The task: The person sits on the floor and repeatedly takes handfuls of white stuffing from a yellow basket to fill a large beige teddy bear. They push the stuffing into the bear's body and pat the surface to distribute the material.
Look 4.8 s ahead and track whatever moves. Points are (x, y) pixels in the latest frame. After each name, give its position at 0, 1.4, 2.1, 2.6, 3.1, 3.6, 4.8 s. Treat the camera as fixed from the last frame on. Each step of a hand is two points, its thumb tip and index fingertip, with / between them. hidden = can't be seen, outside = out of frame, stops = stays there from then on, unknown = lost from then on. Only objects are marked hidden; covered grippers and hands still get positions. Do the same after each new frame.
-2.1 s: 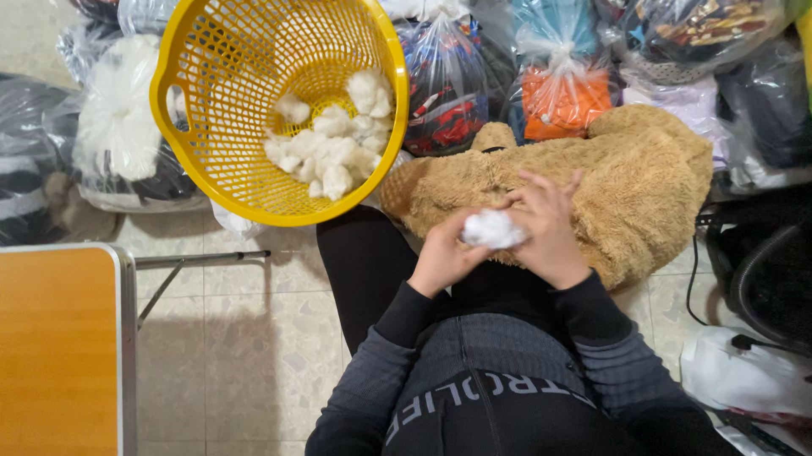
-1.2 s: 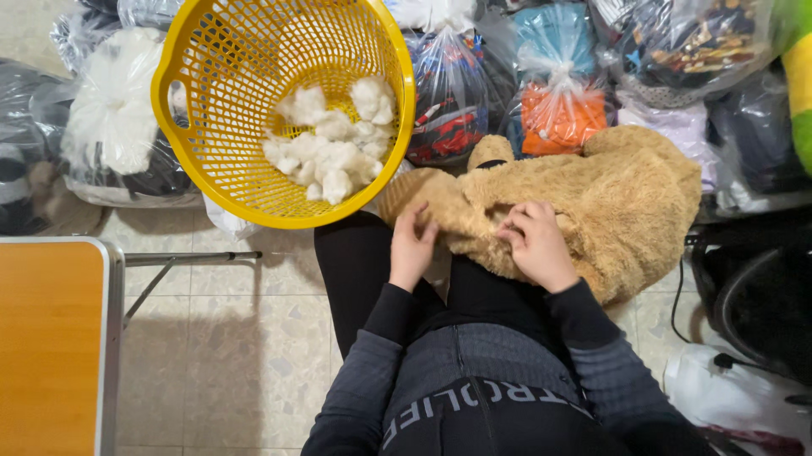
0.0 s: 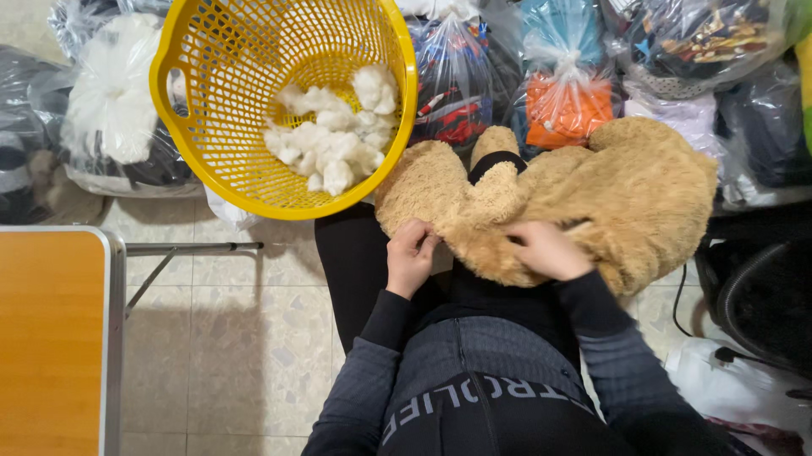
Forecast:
left hand: (436, 236)/(431, 236) (437, 215)/(433, 213) (438, 220)/(437, 218) (440, 225)/(439, 225) (447, 230)/(448, 233) (432, 221)/(433, 219) (461, 225)/(452, 224)
right hand: (506, 242)/(499, 228) (519, 233)/(516, 229) (508, 225)/(519, 205) (500, 228)/(493, 212) (499, 222)/(482, 191) (522, 218)/(493, 185) (511, 245)/(521, 227)

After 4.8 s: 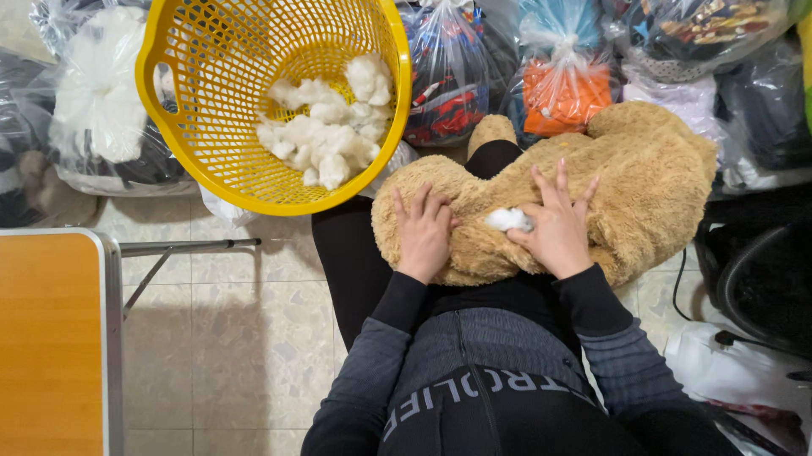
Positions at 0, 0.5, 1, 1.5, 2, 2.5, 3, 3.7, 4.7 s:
white stuffing clump: (510, 220) (511, 211) (510, 210) (503, 211) (509, 221) (507, 229) (494, 223) (478, 225) (386, 191)
left hand: (458, 216)/(449, 215) (450, 225)/(442, 220) (486, 252)/(493, 242) (480, 269)/(464, 258) (494, 234)/(514, 199) (489, 241)/(498, 221) (471, 236)/(477, 220) (456, 239)/(458, 221) (361, 202)/(360, 189)
right hand: (510, 236)/(519, 217) (516, 225)/(528, 203) (515, 219)/(521, 200) (506, 210)/(519, 193) (507, 242)/(520, 211) (502, 244)/(508, 227) (502, 246)/(515, 215) (511, 227)/(500, 224) (477, 233)/(478, 206)

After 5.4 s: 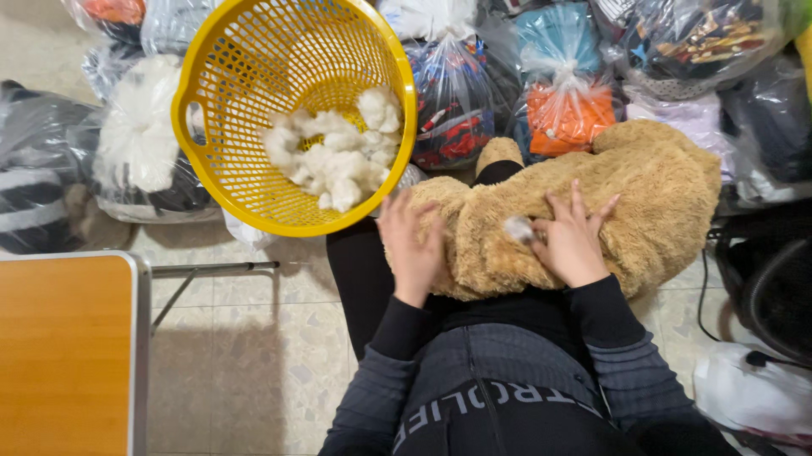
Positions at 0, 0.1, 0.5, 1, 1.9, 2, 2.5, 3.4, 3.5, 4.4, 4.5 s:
white stuffing clump: (519, 229) (522, 232) (521, 246) (515, 249) (523, 234) (524, 232) (496, 245) hidden hidden (527, 237) (542, 234)
left hand: (440, 221)/(434, 206) (462, 229)/(459, 209) (478, 237)/(475, 221) (482, 242)/(476, 220) (467, 237)/(463, 217) (465, 235)/(458, 214) (467, 235)/(461, 211) (471, 237)/(466, 213) (472, 237)/(466, 213) (469, 235)/(460, 208) (466, 235)/(457, 207)
right hand: (531, 245)/(531, 231) (529, 252)/(526, 227) (529, 265)/(521, 241) (523, 254)/(522, 254) (531, 243)/(521, 237) (533, 242)/(524, 232) (496, 235)/(504, 245) (497, 236)/(505, 245) (500, 238)/(508, 245) (525, 235)/(529, 239) (544, 233)/(545, 235)

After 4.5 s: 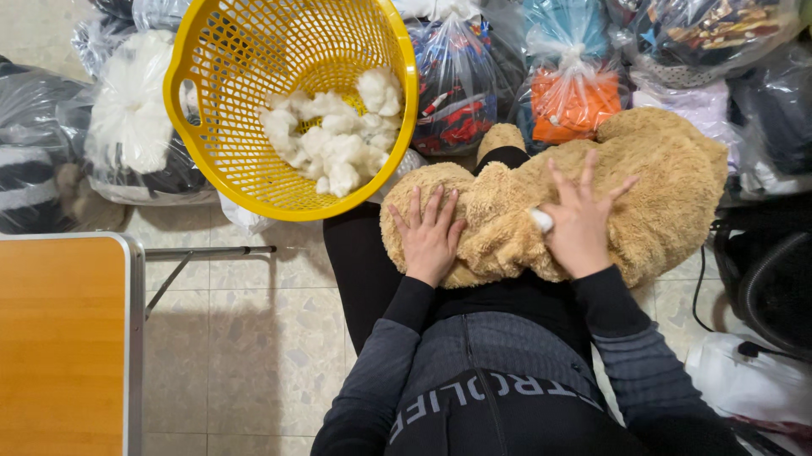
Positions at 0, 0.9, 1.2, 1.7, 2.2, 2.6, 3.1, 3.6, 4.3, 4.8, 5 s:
large beige teddy bear: (580, 200) (583, 196) (598, 196) (598, 196) (612, 200) (605, 220) (605, 209) (593, 204) (587, 201) (584, 203) (592, 199)
white stuffing clump: (540, 220) (544, 217) (515, 233) (498, 234) (420, 200) (306, 158) (322, 163) stops
small white stuffing tuft: hidden hidden hidden hidden hidden hidden hidden (540, 216) (529, 235) (540, 231) (547, 228)
left hand: (462, 220)/(454, 192) (486, 234)/(459, 185) (515, 266)/(498, 202) (462, 242)/(458, 226) (398, 208)/(393, 193) (326, 193)/(286, 190) (445, 212)/(438, 194) (507, 238)/(498, 217) (491, 242)/(483, 243) (507, 257)/(496, 257) (494, 255)/(482, 258)
right hand: (542, 219)/(543, 222) (550, 224)/(547, 199) (497, 255)/(509, 188) (497, 264)/(516, 178) (500, 235)/(497, 206) (507, 228)/(504, 218) (540, 222)/(524, 211) (557, 210)/(543, 203) (527, 242)/(528, 226) (539, 254)/(554, 254) (548, 226)/(551, 227)

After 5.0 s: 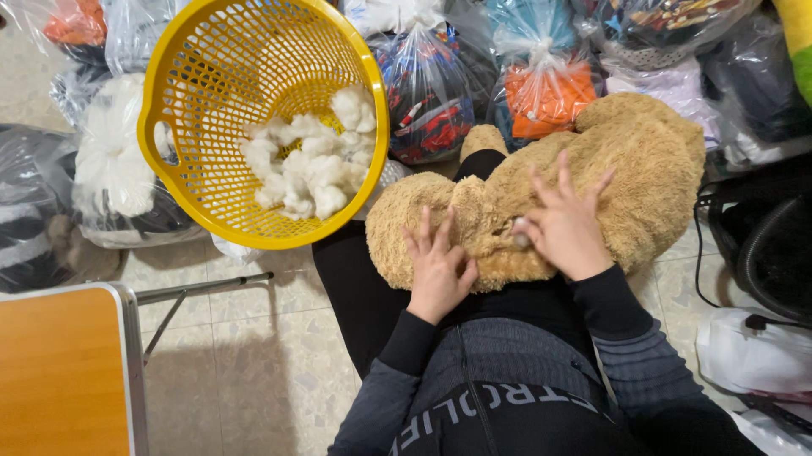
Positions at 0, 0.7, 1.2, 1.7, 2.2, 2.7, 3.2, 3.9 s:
small white stuffing tuft: (520, 229) (431, 231) hidden hidden hidden hidden hidden hidden
left hand: (471, 262)/(460, 266) (426, 231)/(429, 226) (406, 223)/(390, 206) (431, 242)/(430, 230) (434, 242)/(429, 235) (435, 243)/(431, 235) (436, 246)/(429, 224) (432, 247)/(431, 223)
right hand: (520, 227)/(525, 228) (474, 235)/(462, 230) (496, 240)/(497, 233) (476, 221)/(480, 227) (479, 217)/(480, 224) (469, 220)/(476, 224) (471, 220)/(474, 217) (483, 221)/(487, 228)

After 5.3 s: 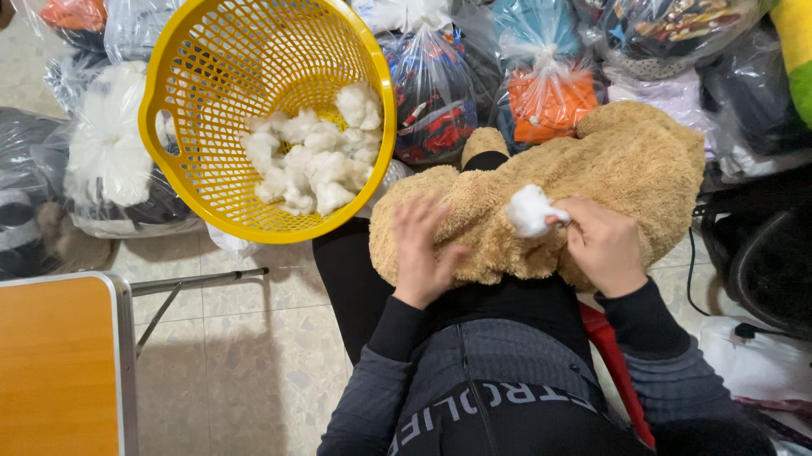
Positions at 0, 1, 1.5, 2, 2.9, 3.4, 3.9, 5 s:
white stuffing clump: (533, 212) (351, 221) (331, 168) stops
small white stuffing tuft: hidden (466, 218) (478, 209) (492, 227) (409, 216) hidden hidden hidden
left hand: (473, 246)/(446, 201) (360, 213)/(347, 200) (403, 205)/(381, 179) (479, 229)/(488, 216) (408, 217)/(418, 221) (411, 214)/(397, 195) (479, 242)/(472, 243) (438, 224)/(430, 202)
right hand: (575, 218)/(557, 207) (503, 224)/(514, 221) (490, 230)/(493, 200) (507, 224)/(501, 221) (491, 221)/(495, 201) (503, 215)/(511, 213) (497, 220)/(494, 217) (475, 218)/(479, 224)

